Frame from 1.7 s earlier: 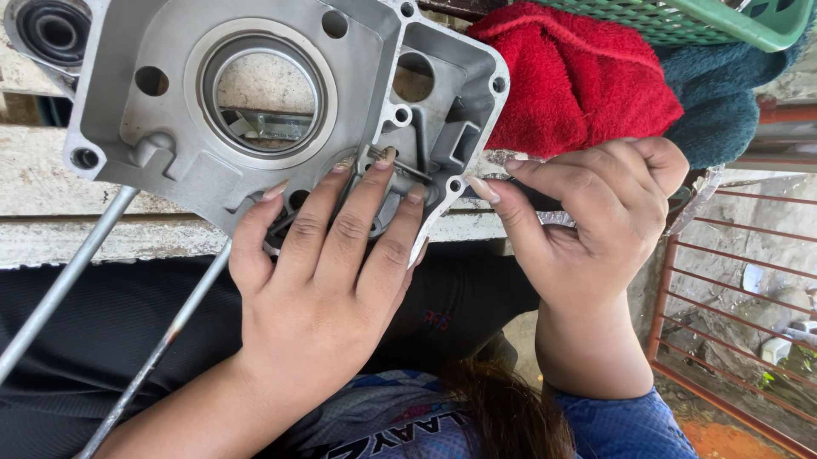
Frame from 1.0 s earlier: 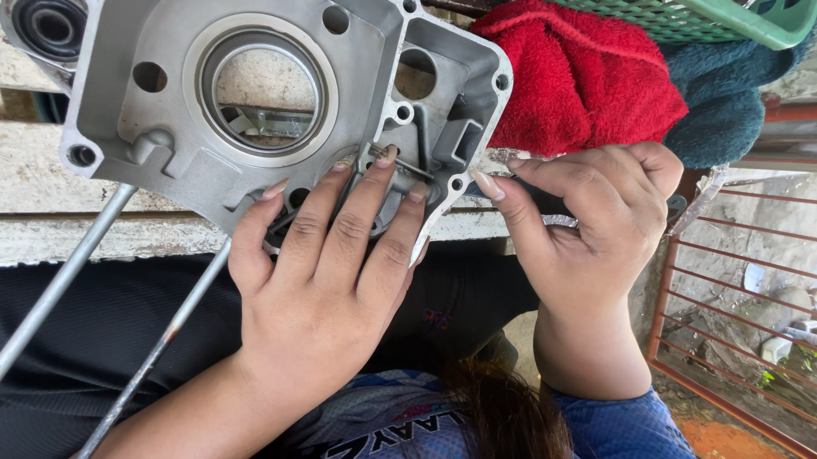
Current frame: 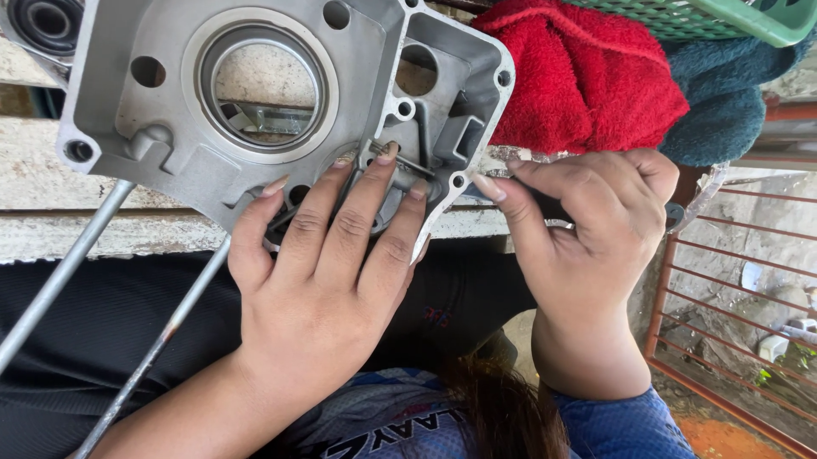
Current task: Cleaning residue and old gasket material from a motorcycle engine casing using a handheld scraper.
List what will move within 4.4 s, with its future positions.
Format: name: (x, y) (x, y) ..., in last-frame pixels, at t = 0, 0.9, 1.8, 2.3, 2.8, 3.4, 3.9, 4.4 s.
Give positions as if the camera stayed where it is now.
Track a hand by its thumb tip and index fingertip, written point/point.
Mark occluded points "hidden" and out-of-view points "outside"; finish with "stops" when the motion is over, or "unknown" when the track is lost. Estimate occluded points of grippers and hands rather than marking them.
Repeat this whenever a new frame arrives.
right hand: (475, 177)/(516, 182) (466, 189)/(508, 193) (470, 190)/(516, 193) (471, 195)/(516, 196) (467, 200)/(510, 193) (464, 196)/(511, 189) (469, 191)/(513, 190) (473, 186)/(507, 191)

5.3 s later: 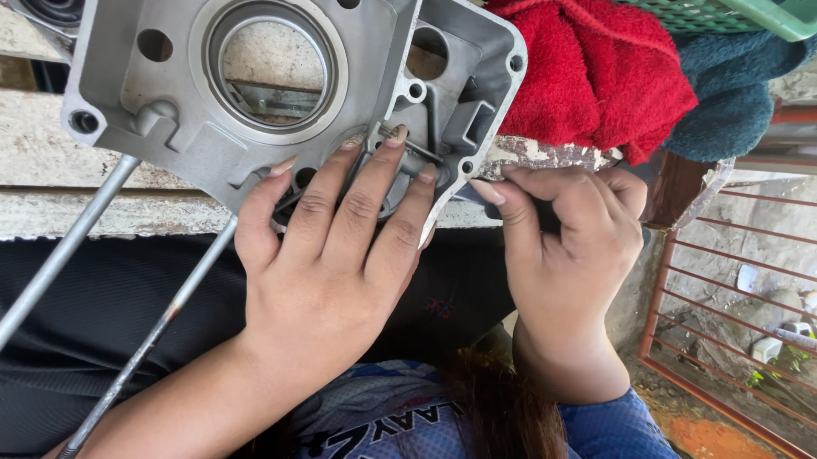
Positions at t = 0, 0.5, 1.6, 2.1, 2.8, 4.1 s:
silver engine crankcase half: (290, 80) (294, 78) (347, 100) (321, 97) (348, 122) (358, 145)
black utility knife scraper: (546, 214) (580, 192) (601, 179) (653, 164) (710, 143) (709, 188)
left hand: (413, 201)/(420, 161) (415, 197)/(422, 164) (450, 242)/(431, 174) (267, 257)/(191, 195) (37, 310)/outside outside/(29, 177)
right hand: (478, 184)/(514, 192) (520, 162)/(548, 168) (538, 165)/(583, 137) (596, 149)/(713, 100) (666, 134)/(761, 90) (729, 175)/(773, 126)

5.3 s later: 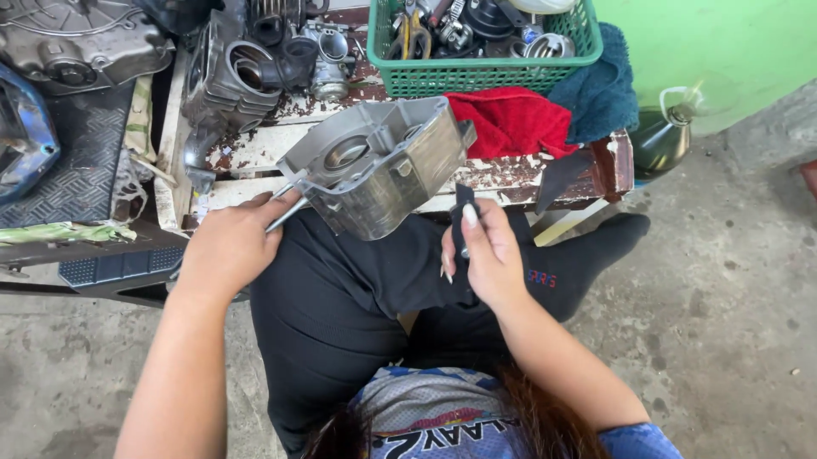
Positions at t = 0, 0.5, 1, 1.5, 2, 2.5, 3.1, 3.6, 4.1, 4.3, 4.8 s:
silver engine crankcase half: (373, 166) (373, 150) (372, 150) (369, 149) (369, 152) (369, 151) (362, 152) (344, 174) (341, 178) stops
black utility knife scraper: (462, 236) (432, 214) (427, 216) (432, 214) (438, 207) (447, 193) (501, 190) (470, 193) (458, 200) stops
left hand: (276, 226)/(300, 197) (278, 213)/(300, 185) (276, 212)/(298, 186) (276, 214)/(297, 190) (274, 214)/(294, 189) (271, 213)/(293, 189) (265, 215)/(289, 187) (240, 224)/(257, 198) (237, 230)/(250, 207) stops
right hand: (473, 214)/(455, 211) (433, 196)/(424, 219) (430, 196)/(425, 223) (431, 200)/(427, 227) (440, 191)/(431, 221) (452, 176)/(443, 191) (524, 153)/(509, 160) (473, 192)/(470, 168) (464, 196)/(449, 202) (461, 198)/(450, 206) (456, 201)/(449, 208)

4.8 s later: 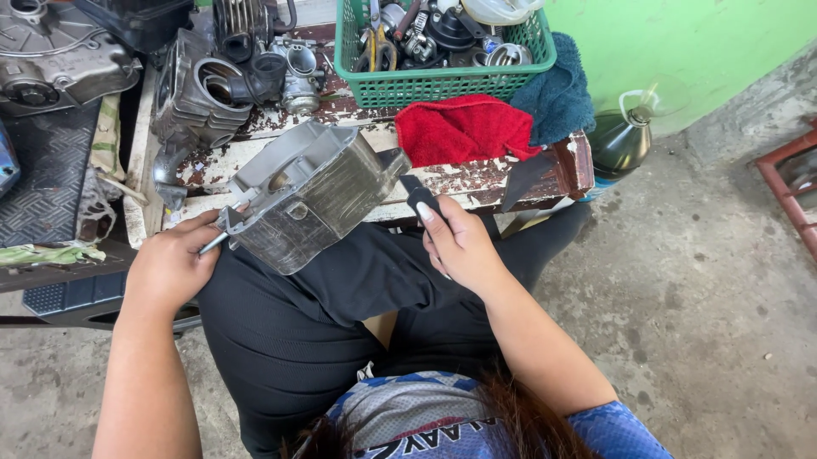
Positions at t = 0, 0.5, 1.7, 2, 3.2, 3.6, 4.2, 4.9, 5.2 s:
silver engine crankcase half: (310, 196) (308, 194) (306, 195) (304, 194) hidden hidden (265, 200) (280, 211) (279, 212)
black utility knife scraper: (429, 212) (427, 203) (426, 202) (420, 207) (411, 214) (412, 216) (425, 199) (404, 215) (400, 218)
right hand: (429, 212)/(423, 220) (426, 213)/(420, 220) (428, 206)/(422, 212) (421, 211)/(418, 221) (411, 226)/(407, 242) (407, 232)/(409, 244) (418, 218)/(420, 226) (398, 224)/(399, 234) (400, 224)/(401, 233)

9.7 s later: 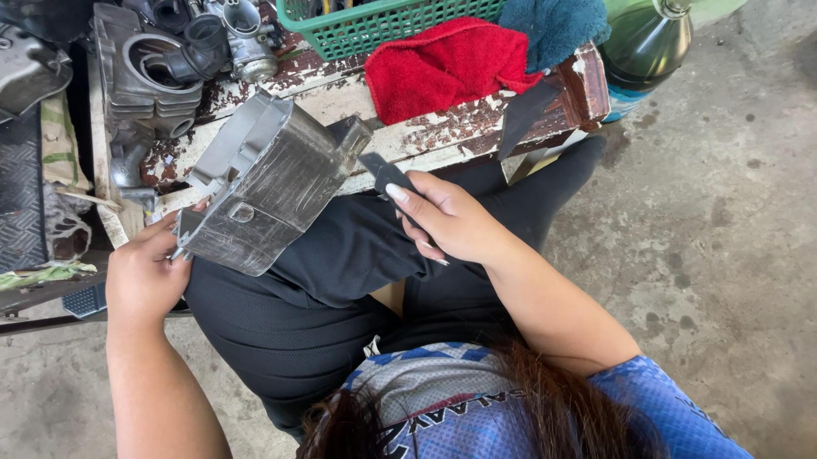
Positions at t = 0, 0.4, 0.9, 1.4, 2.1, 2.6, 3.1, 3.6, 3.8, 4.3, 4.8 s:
right hand: (401, 194)/(402, 210) (404, 191)/(405, 207) (404, 193)/(405, 208) (403, 195)/(405, 210) (402, 195)/(402, 211) (403, 202)/(403, 220) (402, 208)/(394, 174) (401, 211)/(391, 178) (402, 212)/(392, 178) (397, 214)/(385, 182) (403, 202)/(390, 171)

